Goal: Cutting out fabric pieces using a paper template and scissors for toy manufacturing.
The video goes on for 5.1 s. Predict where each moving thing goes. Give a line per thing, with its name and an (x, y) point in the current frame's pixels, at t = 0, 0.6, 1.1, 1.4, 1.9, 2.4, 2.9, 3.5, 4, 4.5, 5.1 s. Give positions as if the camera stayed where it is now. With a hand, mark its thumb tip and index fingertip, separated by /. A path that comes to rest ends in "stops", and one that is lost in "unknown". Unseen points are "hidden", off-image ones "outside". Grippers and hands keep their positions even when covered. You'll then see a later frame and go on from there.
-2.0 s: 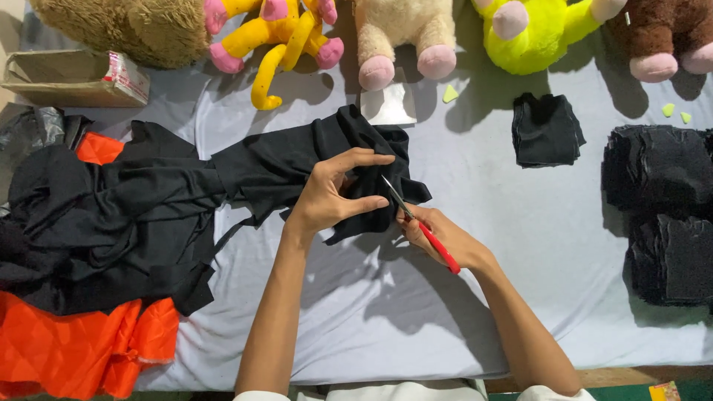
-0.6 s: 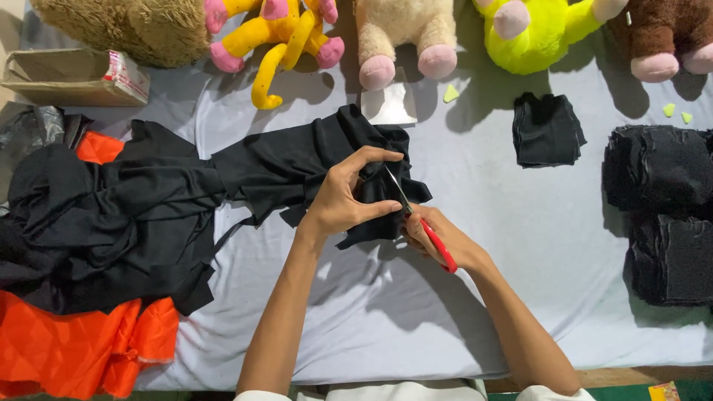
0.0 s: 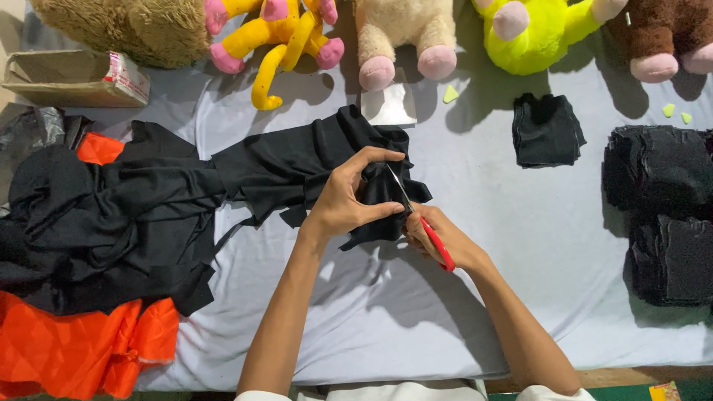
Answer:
red-handled scissors: (423, 223) (425, 223) (427, 224) (426, 224) (422, 224) (431, 216) (432, 207) (455, 166) (434, 174) (438, 173) (422, 177)
large black fabric: (267, 178) (270, 178) (270, 178) (269, 179) (268, 179) (268, 178) (268, 176) (255, 166) (244, 169) stops
left hand: (403, 209)/(402, 158) (405, 217)/(406, 161) (404, 223)/(405, 161) (403, 229)/(406, 165) (399, 225)/(405, 165) (378, 234)/(354, 114) (381, 247)/(368, 97) (371, 186)/(369, 173) (363, 173)/(372, 145) (354, 151)/(374, 130) (371, 161)/(374, 113)
right hand: (407, 210)/(410, 238) (410, 213)/(410, 241) (407, 214)/(415, 244) (407, 214)/(413, 243) (403, 214)/(410, 236) (403, 206)/(409, 210) (393, 209)/(417, 206) (405, 170)/(444, 166) (387, 189)/(417, 173) (393, 191)/(421, 173) (384, 200)/(405, 181)

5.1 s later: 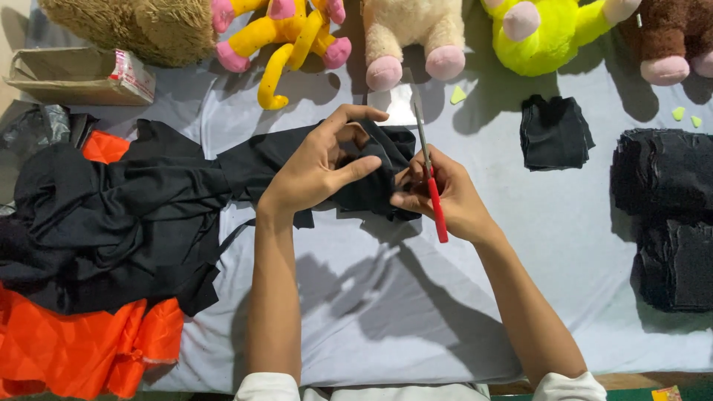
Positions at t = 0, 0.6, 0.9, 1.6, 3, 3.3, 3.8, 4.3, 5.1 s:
red-handled scissors: (431, 180) (448, 173) (444, 174) (441, 189) (410, 205) (410, 202) (410, 205) (414, 194) (404, 188)
left hand: (381, 164)/(385, 116) (362, 147)/(383, 134) (381, 165)/(389, 142) (379, 178)/(376, 130) (374, 165)/(364, 128) (374, 161)/(361, 126) (375, 160)/(363, 125) (371, 160)/(358, 124) (362, 146)/(369, 124)
right hand: (392, 203)/(414, 184) (414, 184)/(425, 170) (404, 186)/(427, 174) (415, 181)/(421, 179) (398, 197)/(400, 213) (402, 198)/(402, 212) (396, 194)/(400, 211) (392, 185)/(399, 202) (417, 190)/(401, 176)

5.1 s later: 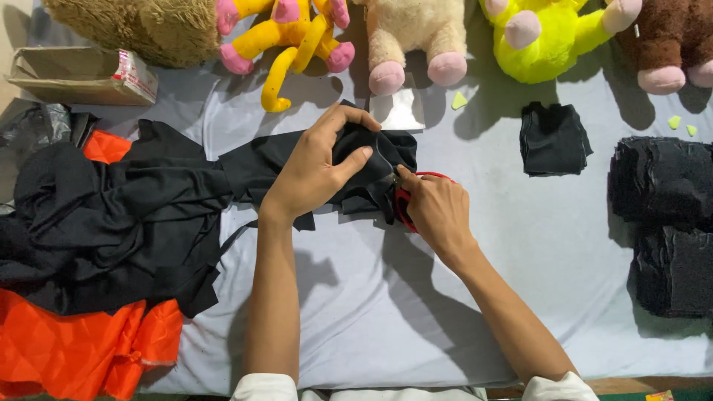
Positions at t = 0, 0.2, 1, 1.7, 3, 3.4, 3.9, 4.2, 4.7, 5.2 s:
red-handled scissors: (405, 192) (406, 195) (451, 180) (458, 178) (458, 178) (458, 178) (458, 178) (458, 178) (453, 173) (487, 159)
small black fabric cutout: hidden hidden (379, 155) (401, 165) (531, 140) (556, 135) (557, 133) (553, 132) (557, 138) (557, 138)
left hand: (368, 150)/(375, 129) (372, 160)/(381, 132) (385, 163)/(393, 123) (400, 185)/(407, 140) (510, 131)/(511, 100) (541, 135)/(542, 112) (547, 154)/(552, 133) (540, 158)/(547, 136) (371, 118)/(370, 116) (304, 183)/(300, 155)
right hand: (418, 194)/(402, 180) (419, 193)/(407, 184) (473, 170)/(468, 171) (413, 172)/(411, 167) (542, 131)/(547, 125) (574, 126)/(578, 126) (572, 122)/(585, 115) (569, 123)/(580, 115) (436, 185)/(453, 164) (428, 188)/(432, 163)

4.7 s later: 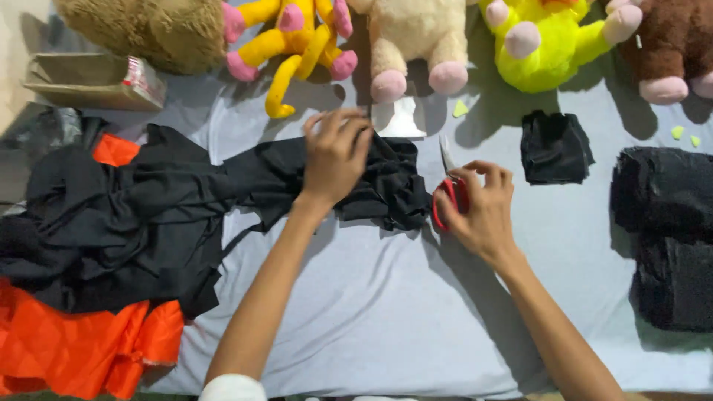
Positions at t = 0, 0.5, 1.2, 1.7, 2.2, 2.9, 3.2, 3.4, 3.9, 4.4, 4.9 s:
red-handled scissors: (451, 184) (484, 170) stops
large black fabric: (270, 182) (260, 187) (278, 190) (272, 196) (270, 196) (260, 195) stops
white paper template: (398, 117) (398, 117) (398, 117) (398, 117) (398, 117) (398, 117) (398, 117) (398, 117) (389, 123) (395, 139) (390, 194)
left hand: (371, 129)/(370, 127) (305, 192)/(302, 164) (273, 183)/(271, 180) (334, 266)/(329, 165) (379, 238)/(360, 174) (357, 234)/(337, 172) (381, 243)/(360, 172) (383, 245)/(361, 171) (392, 231)/(399, 195) (376, 209)/(361, 169) (358, 212)/(347, 169)
right hand: (435, 195)/(452, 175) (427, 198)/(430, 174) (395, 184)/(420, 170) (424, 192)/(438, 173) (406, 190)/(427, 163) (408, 185)/(429, 161) (392, 220)/(396, 179) (406, 222)/(408, 170) (405, 142)/(396, 114) (417, 161)/(404, 146) (399, 217)/(392, 209)

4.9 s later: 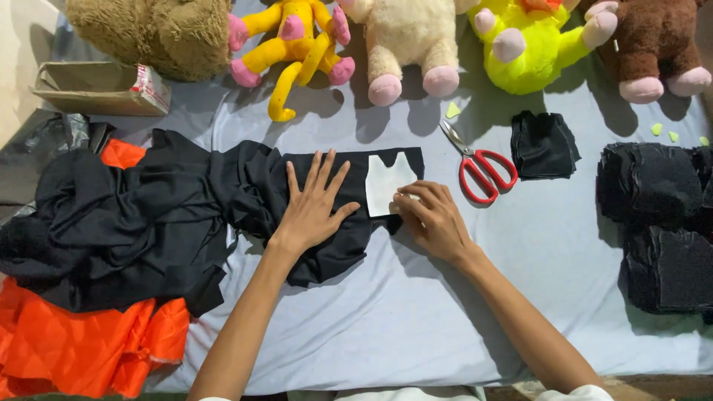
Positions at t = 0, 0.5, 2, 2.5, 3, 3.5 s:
white paper template: (391, 185) (392, 180) (387, 164) (393, 177) stops
left hand: (360, 205)/(349, 163) (375, 210)/(367, 166) (378, 205)/(377, 162) (383, 221)/(386, 181) (376, 205)/(383, 175) (367, 205)/(377, 173)
right hand: (400, 208)/(393, 201) (424, 190)/(411, 167) (410, 205)/(412, 190) (427, 223)/(427, 209) (406, 218)/(414, 177) (412, 216)/(417, 173)

